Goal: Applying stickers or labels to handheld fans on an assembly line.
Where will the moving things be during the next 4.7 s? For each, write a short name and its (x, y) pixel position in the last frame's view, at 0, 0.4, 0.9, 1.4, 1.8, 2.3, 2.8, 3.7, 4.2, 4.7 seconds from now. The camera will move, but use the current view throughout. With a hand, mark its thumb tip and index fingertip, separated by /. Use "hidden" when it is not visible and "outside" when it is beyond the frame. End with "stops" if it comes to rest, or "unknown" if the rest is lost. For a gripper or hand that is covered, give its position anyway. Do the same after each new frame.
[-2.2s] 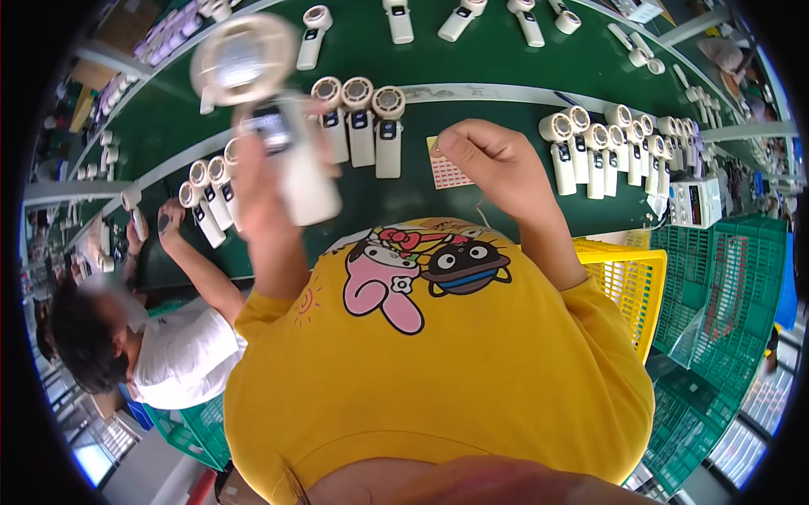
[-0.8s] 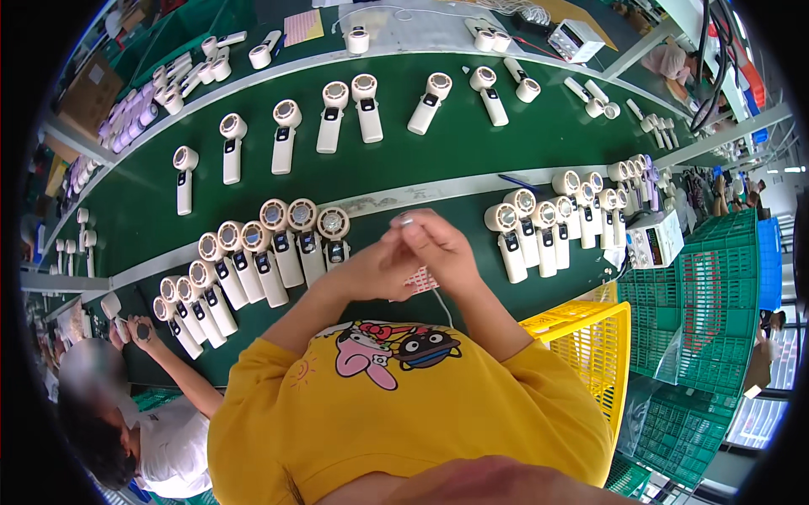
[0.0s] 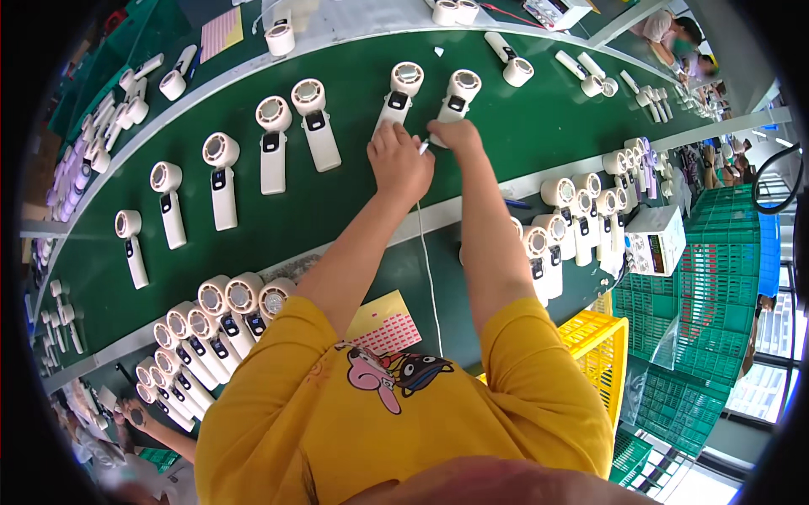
cream handheld fan: (398, 100) (410, 103) (402, 166) outside outside outside outside outside outside hidden
cream handheld fan: (456, 102) (460, 101) (439, 161) outside outside outside stops
white charging cable: (427, 259) (427, 265) (417, 290) (345, 392) (270, 491) (278, 496) (280, 492) (284, 489) (289, 481) (290, 484)
left hand: (418, 149)/(400, 137) (419, 142)/(398, 122) (406, 178)/(404, 182) (300, 442)/(304, 413) (312, 497)/(283, 474) (318, 500)/(289, 479) (321, 500)/(285, 471) (326, 498)/(299, 471) (328, 489)/(308, 464) (332, 492)/(313, 468)
right hand: (435, 130)/(446, 138) (435, 121)/(433, 120) (416, 191)/(421, 179) (386, 411)/(364, 382) (366, 486)/(335, 464) (369, 485)/(337, 470) unknown

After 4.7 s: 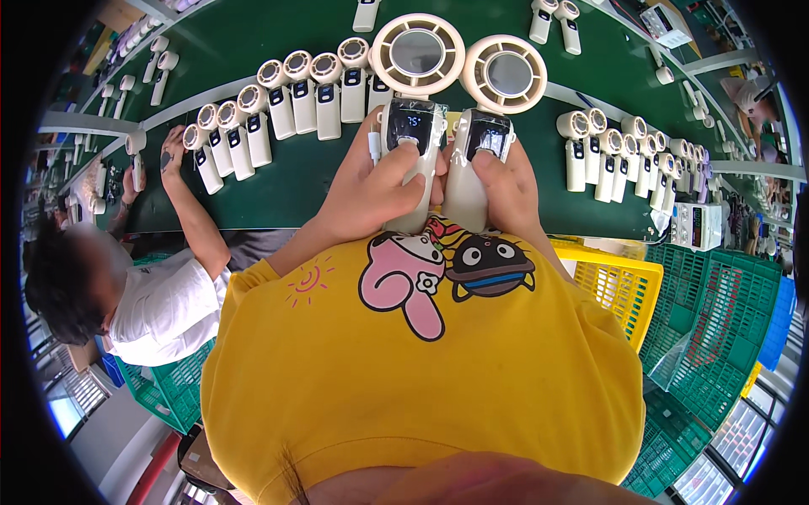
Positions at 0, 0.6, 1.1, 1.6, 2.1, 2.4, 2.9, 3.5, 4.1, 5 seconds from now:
cream handheld fan: (412, 121) (583, 55) (485, 81) (480, 61) stops
cream handheld fan: (488, 131) (510, 125) (494, 104) stops
cream handheld fan: (406, 94) (406, 94) (406, 94) (406, 94) (410, 110) (429, 131) (446, 130) (76, 182) (49, 286) (557, 123)
white charging cable: (374, 146) (435, 171) (459, 181) (472, 186) (520, 188) (494, 181) (460, 186) (501, 193) (487, 203) (511, 209)
left hand: (415, 181)/(428, 123) (439, 157)/(446, 115) (461, 113)/(466, 110) (442, 123)/(440, 113) (419, 139)/(394, 133) (419, 160)/(403, 153) (415, 166)/(417, 140) (90, 230)/(78, 137) unknown
right hand: (475, 162)/(457, 129) (497, 152)/(480, 126) (492, 118)/(495, 121) (458, 135)/(444, 143) (536, 128)/(515, 126) (497, 105)/(483, 104) (505, 74)/(464, 69) (463, 113)/(448, 105) (430, 140)/(435, 142) (517, 220)/(513, 225)

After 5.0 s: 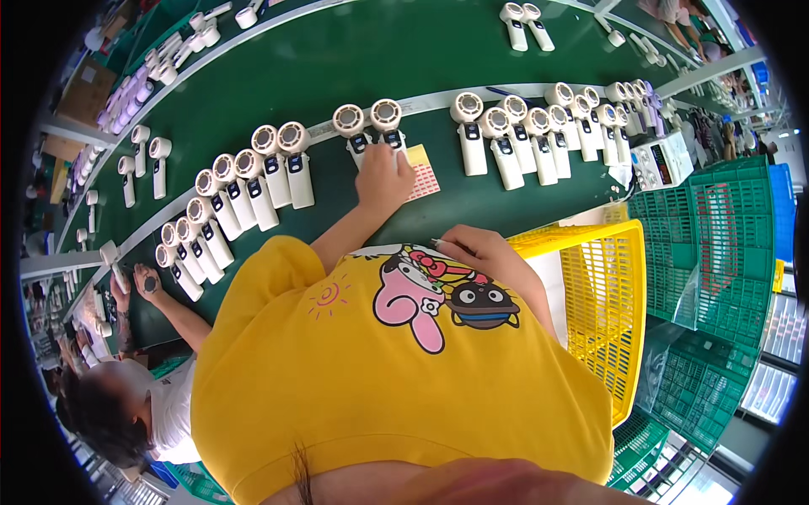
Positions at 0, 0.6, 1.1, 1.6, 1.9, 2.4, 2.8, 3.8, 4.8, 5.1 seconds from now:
cream handheld fan: (355, 136) (352, 175) (353, 194) (126, 242) (102, 409) (91, 406) (83, 389) (70, 359) (257, 210) (373, 192)
white charging cable: (440, 242) (412, 204) (384, 245) (405, 237) (336, 209) (337, 223) (336, 247) (334, 248) (395, 228) (404, 252)
left hand: (409, 163)/(395, 160) (357, 221)/(340, 201) (363, 245)/(343, 211) (138, 264)/(128, 220) (142, 478)/(116, 458) (115, 470)/(95, 443) (121, 479)/(96, 444) unknown
right hand: (448, 251)/(449, 256) (402, 121)/(385, 118) (369, 130)/(340, 132) (362, 157)/(360, 159) (342, 214)/(347, 215) (344, 228)/(352, 229) (349, 245)/(357, 245) (344, 257)/(353, 255) (394, 165)/(373, 172) (385, 161)/(366, 162)

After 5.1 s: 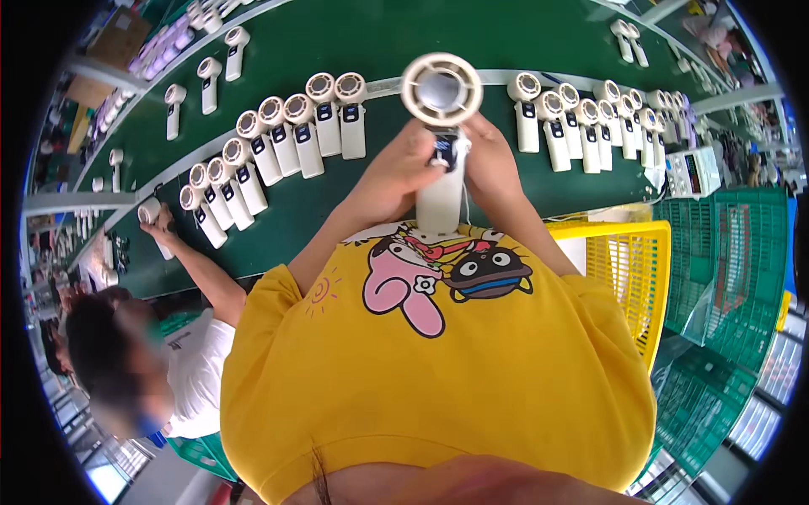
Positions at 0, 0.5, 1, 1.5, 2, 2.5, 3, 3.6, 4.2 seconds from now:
cream handheld fan: (441, 143) (493, 162) (754, 349) (739, 373) (778, 327) (490, 124) (490, 115) (493, 105) (493, 105)
cream handheld fan: (449, 104) (449, 104) (449, 104) (449, 104) (449, 104) (449, 104) (449, 104) (447, 102) (454, 126)
white charging cable: (466, 205) (462, 140) hidden hidden hidden hidden hidden (508, 189) (511, 183)
left hand: (438, 167)/(452, 120) (475, 176)/(505, 166) (458, 167)/(468, 173) (448, 178)/(458, 170) (443, 181)/(450, 178) (490, 185)/(491, 186) (445, 168)/(445, 172) (467, 123)/(451, 121) (447, 174)/(432, 151)
right hand: (460, 113)/(438, 113) (554, 129)/(491, 106) unknown

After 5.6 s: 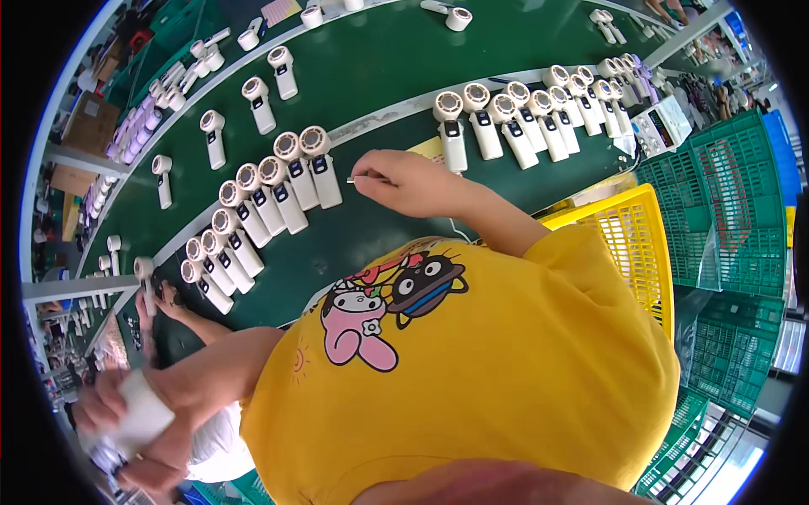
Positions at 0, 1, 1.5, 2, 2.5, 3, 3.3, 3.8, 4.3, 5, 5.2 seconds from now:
cream handheld fan: (120, 432) (333, 204) (338, 201) (137, 291) (170, 194) (461, 29) stops
cream handheld fan: (320, 164) (320, 164) (320, 164) (320, 164) (320, 164) (320, 164) (321, 163) (372, 160) (377, 181) (148, 463) (130, 334)
white charging cable: (455, 229) (368, 215) (367, 212) (445, 225) (463, 193) (477, 192) (401, 190) (436, 189) (435, 199) (365, 186) (375, 180)
left hand: (139, 485)/(111, 450) (331, 223)/(333, 172) (349, 242)/(326, 177) (134, 308)/(130, 268) (173, 223)/(181, 187) (379, 120)/(374, 121) (337, 187)/(327, 190) (387, 210)/(368, 202) (402, 220)/(397, 193) outside/(165, 490) (135, 364)/(117, 285)
right hand: (371, 182)/(370, 179) (377, 222)/(396, 227) (376, 224)/(378, 228) (400, 180)/(399, 192) (434, 132)/(431, 136) (473, 182)/(467, 182) (410, 187)/(405, 190) (401, 118)/(385, 124) (398, 139)/(389, 121) (381, 193)/(378, 187) (388, 186)/(393, 187)

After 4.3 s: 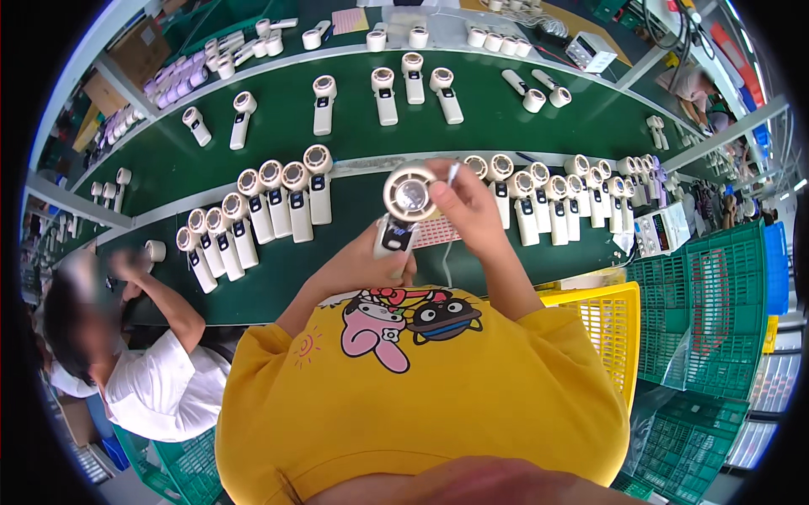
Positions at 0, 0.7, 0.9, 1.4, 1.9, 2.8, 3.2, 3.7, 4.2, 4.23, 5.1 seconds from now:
cream handheld fan: (402, 220) (106, 405) (127, 273) (372, 216) (371, 214) (438, 232) (362, 216) (163, 212) (376, 92) stops
cream handheld fan: (319, 183) (319, 183) (319, 183) (319, 183) (319, 183) (319, 183) (319, 183) (319, 183) (319, 183) (319, 183) (401, 190)
white charging cable: (447, 252) (384, 218) (396, 216) (397, 225) (392, 221) (402, 239) (466, 295) (457, 261) (484, 262) (485, 261) (448, 241)
left hand: (411, 261)/(411, 235) (167, 496)/(118, 439) (121, 301)/(133, 215) (368, 233)/(386, 203) (372, 236)/(378, 183) (375, 257)/(390, 213) (298, 223)/(320, 189) (152, 263)/(174, 177) (370, 139)/(369, 137) (368, 144)/(366, 142) (390, 231)/(384, 222)
right hand: (434, 189)/(430, 169) (397, 230)/(395, 223) (406, 226)/(409, 228) (403, 228)/(404, 236) (402, 224)/(413, 237) (409, 251)/(411, 264) (410, 246)/(406, 252) (424, 210)/(422, 215) (473, 234)/(469, 232) (472, 234)/(468, 231) (455, 163)/(437, 160)

